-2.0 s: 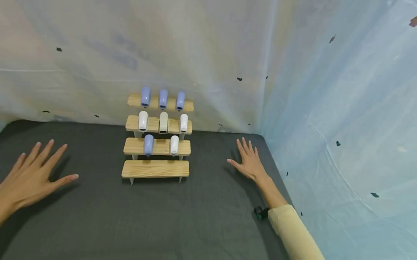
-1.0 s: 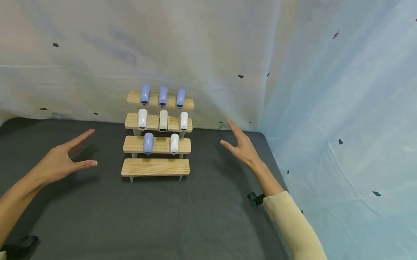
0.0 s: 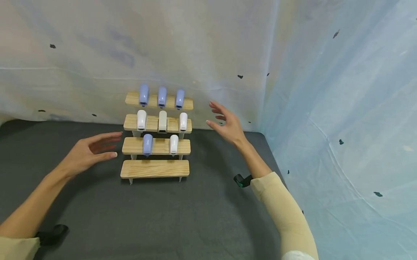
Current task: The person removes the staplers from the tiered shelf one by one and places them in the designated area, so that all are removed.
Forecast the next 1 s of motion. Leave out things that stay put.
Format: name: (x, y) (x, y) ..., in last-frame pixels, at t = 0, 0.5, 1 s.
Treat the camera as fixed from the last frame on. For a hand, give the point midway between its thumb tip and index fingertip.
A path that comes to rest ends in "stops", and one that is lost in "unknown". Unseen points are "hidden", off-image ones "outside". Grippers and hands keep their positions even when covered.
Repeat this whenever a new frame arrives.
left hand: (114, 145) (121, 144) (125, 145)
right hand: (206, 112) (196, 103) (186, 98)

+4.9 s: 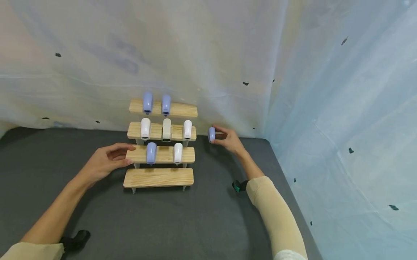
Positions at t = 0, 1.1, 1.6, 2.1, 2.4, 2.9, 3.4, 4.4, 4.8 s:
small blue stapler: (212, 135) (209, 141) stops
right hand: (209, 133) (207, 140) (206, 141) (208, 139) (211, 138) (213, 132) (207, 127) (193, 113) (185, 107)

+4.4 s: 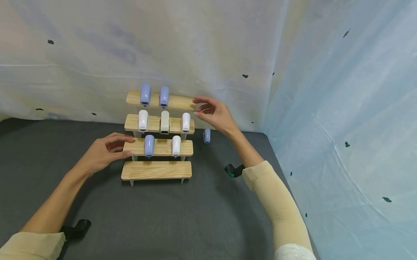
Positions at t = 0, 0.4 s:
right hand: (192, 106) (183, 100)

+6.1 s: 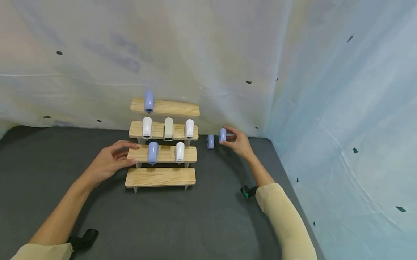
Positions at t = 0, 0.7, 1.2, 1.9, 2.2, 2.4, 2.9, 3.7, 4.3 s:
right hand: (219, 135) (217, 139) (216, 140) (220, 137) (222, 133) (221, 130) (219, 124) (203, 111) (185, 104)

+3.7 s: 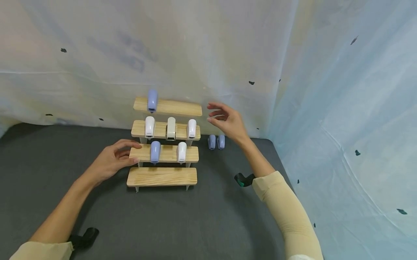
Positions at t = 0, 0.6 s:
right hand: (206, 112) (188, 104)

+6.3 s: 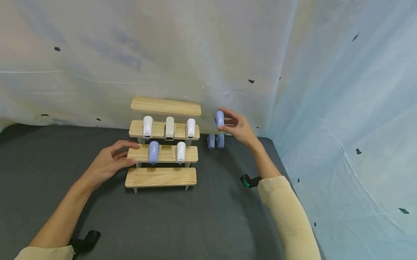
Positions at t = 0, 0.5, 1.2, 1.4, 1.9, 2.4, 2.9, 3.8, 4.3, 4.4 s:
small blue stapler: (220, 120) (226, 126) (230, 134) (231, 135) (230, 139) stops
right hand: (217, 118) (223, 124) (228, 132) (229, 134) (227, 138) (227, 140) (227, 140) (226, 132) (223, 130) (222, 130)

